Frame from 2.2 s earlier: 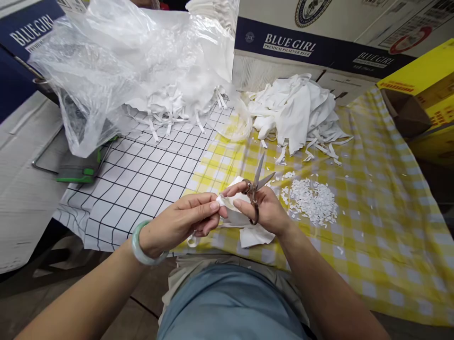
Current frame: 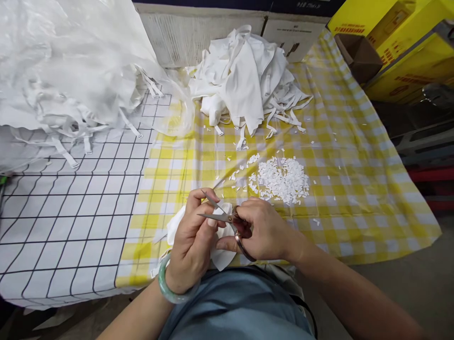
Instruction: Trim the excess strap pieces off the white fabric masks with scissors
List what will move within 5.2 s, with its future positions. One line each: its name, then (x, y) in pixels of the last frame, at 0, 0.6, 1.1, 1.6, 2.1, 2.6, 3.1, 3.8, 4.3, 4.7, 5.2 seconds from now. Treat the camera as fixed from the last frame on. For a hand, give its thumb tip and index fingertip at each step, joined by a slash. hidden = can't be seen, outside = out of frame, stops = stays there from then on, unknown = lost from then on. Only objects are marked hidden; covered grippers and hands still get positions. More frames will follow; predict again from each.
metal scissors: (233, 220) (275, 207) (231, 176) (238, 97) (246, 136) (232, 173) (204, 188) (225, 170) (181, 204) (180, 171) (179, 213)
white fabric mask: (219, 238) (218, 235) (209, 180) (239, 41) stops
white fabric mask: hidden hidden hidden hidden hidden hidden (124, 225) (39, 309) (45, 284) (120, 233) (139, 248)
white fabric mask: hidden hidden hidden hidden hidden hidden (98, 251) (151, 226) stops
left hand: (213, 216)/(221, 233) (238, 204)/(241, 221) (205, 177)/(213, 173) (242, 106)/(241, 113) (178, 98)/(179, 99) unknown
right hand: (212, 249)/(245, 236) (255, 219)/(274, 226) (222, 181)/(223, 174) (232, 117)/(229, 129) (224, 147)/(237, 148) (215, 185)/(228, 175) (188, 197)/(201, 193) (176, 185)/(196, 162) (159, 247)/(169, 229) (155, 213)/(170, 189) (181, 221)/(179, 214)

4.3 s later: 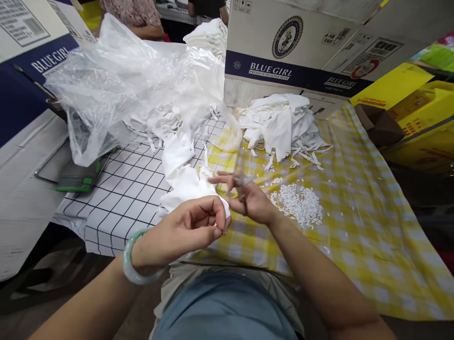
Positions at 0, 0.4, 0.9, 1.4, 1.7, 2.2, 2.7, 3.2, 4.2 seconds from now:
metal scissors: (241, 184) (258, 161) (242, 187) (233, 202) (247, 193) (275, 218) (277, 224) (279, 223) (309, 210)
white fabric mask: (195, 192) (218, 185) (218, 199) (212, 210) (225, 200) (246, 200) (251, 197) (255, 196) (263, 192)
left hand: (226, 228)/(218, 230) (206, 213)/(210, 214) (206, 211)/(219, 227) (206, 219)/(207, 231) (232, 222)/(233, 236) (254, 199)/(256, 212) (270, 205)/(270, 218) (275, 207)/(276, 220) (273, 215)/(268, 239)
right hand: (224, 205)/(230, 198) (237, 180)/(248, 170) (239, 194)/(245, 186) (220, 214)/(228, 203) (236, 197)/(245, 194) (251, 229)/(262, 223) (264, 236)/(285, 237) (267, 232)/(288, 237) (304, 208)/(286, 203)

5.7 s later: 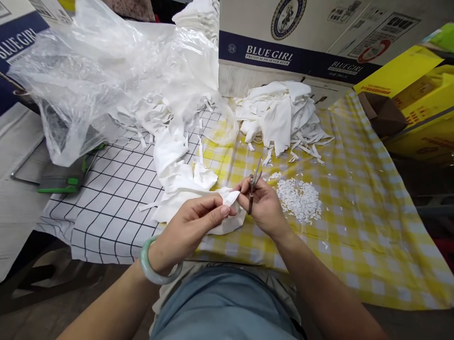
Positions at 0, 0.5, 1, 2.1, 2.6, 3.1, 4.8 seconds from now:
metal scissors: (253, 189) (253, 213) (255, 217) (298, 225) outside (389, 56) (265, 197)
white fabric mask: (223, 208) (203, 218) (199, 218) (216, 213) (278, 212) (308, 91) (285, 105)
white fabric mask: (184, 186) (184, 186) (184, 186) (184, 186) (184, 186) (184, 186) (224, 209)
left hand: (230, 206)/(234, 215) (240, 198)/(243, 212) (248, 203)/(244, 219) (268, 234)/(265, 248) (193, 212)/(204, 209) (274, 71)/(276, 61) (201, 176)/(209, 179)
right hand: (229, 199)/(243, 195) (240, 227)/(259, 222) (239, 232)/(264, 228) (268, 237)/(279, 222) (339, 206)/(357, 221) (354, 78)/(375, 81) (238, 199)/(251, 190)

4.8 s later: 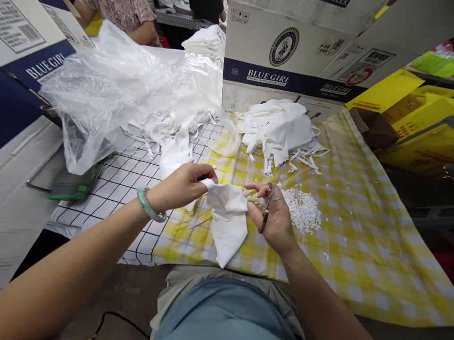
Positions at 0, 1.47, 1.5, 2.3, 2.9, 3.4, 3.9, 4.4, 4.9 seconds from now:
metal scissors: (267, 206) (277, 224) (279, 223) (270, 227) (271, 227) (297, 234) (302, 232) (251, 191) (271, 209)
white fabric mask: (227, 217) (251, 230) (252, 230) (253, 232) (254, 231) (248, 211) (242, 229) (235, 219) (239, 236)
left hand: (208, 186)/(214, 188) (255, 204)/(258, 216) (256, 204)/(259, 216) (262, 214)/(264, 226) (266, 214)/(272, 227) (284, 222)/(285, 235) (228, 206)/(232, 206) (224, 222)/(221, 236) (241, 196)/(245, 206)
right hand: (242, 208)/(254, 199) (264, 234)/(280, 237) (267, 233)/(282, 237) (256, 243)/(276, 241) (259, 237)/(278, 244) (277, 233)/(279, 233) (279, 233)/(279, 235) (236, 200)/(237, 201) (251, 212)/(255, 210)

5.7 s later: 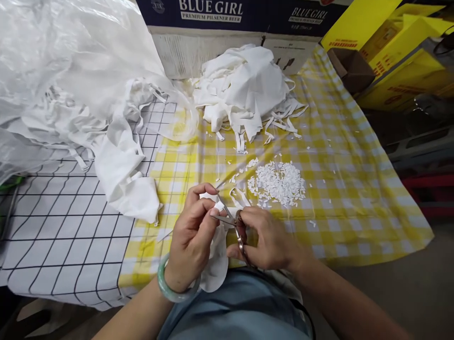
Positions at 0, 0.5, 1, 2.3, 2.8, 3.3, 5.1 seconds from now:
metal scissors: (235, 223) (238, 222) (240, 221) outside (236, 156) (223, 190) (196, 229)
white fabric mask: (214, 250) (216, 252) (216, 252) (245, 59) (240, 72) stops
white fabric mask: (125, 174) (125, 174) (125, 174) (125, 174) (125, 174) (134, 186) (157, 214)
left hand: (217, 207)/(225, 217) (221, 213)/(228, 223) (225, 210)/(232, 225) outside (236, 166)/(245, 158) (140, 161)/(148, 168) (164, 268)/(166, 272)
right hand: (223, 251)/(247, 242) (228, 242)/(252, 238) (231, 240)/(255, 239) outside (231, 176)/(226, 170) (204, 194)/(218, 186) (186, 233)/(194, 222)

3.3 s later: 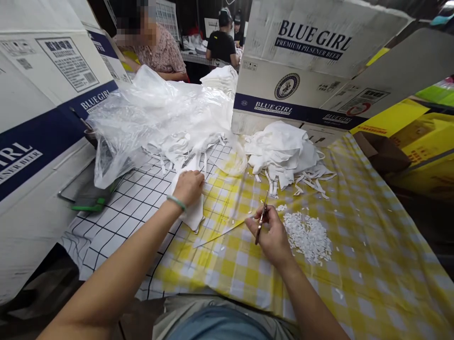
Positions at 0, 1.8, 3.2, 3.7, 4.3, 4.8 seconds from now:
metal scissors: (262, 219) (235, 244) (280, 247) (281, 248) (286, 250) (282, 231)
white fabric mask: (190, 196) (207, 223) (234, 224) (236, 223) (240, 223) (223, 225)
left hand: (208, 181)/(211, 187) (225, 256)/(221, 262) (273, 228)/(275, 241) (276, 234)/(277, 250) (285, 236)/(284, 249) (221, 201)/(212, 211)
right hand: (248, 218)/(257, 215) (226, 245)/(235, 237) (265, 255)/(286, 257) (266, 255)/(288, 262) (274, 253)/(294, 269) (266, 230)/(276, 230)

